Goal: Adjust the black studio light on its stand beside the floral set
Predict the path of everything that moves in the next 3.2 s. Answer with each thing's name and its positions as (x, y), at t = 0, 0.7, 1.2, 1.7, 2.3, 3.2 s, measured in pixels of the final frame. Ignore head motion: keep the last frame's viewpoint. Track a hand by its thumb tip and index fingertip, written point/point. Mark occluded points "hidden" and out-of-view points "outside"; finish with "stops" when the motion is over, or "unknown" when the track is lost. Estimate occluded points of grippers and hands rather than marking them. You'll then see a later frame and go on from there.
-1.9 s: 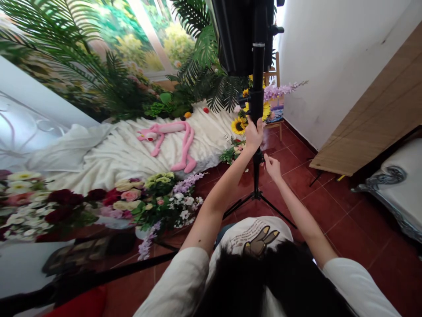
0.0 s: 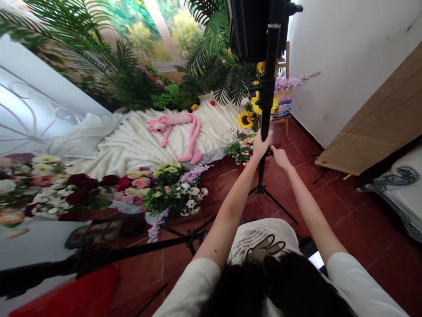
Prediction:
left hand: (272, 131)/(269, 134) (258, 176)/(260, 175) (180, 222)/(185, 221) (66, 265)/(54, 270) (64, 266)/(52, 269) (67, 264)/(55, 268)
right hand: (270, 145)/(274, 158) (262, 156)/(259, 167) (194, 193)/(205, 200) (126, 237)/(152, 235) (38, 261)/(83, 239) (57, 249)/(79, 249)

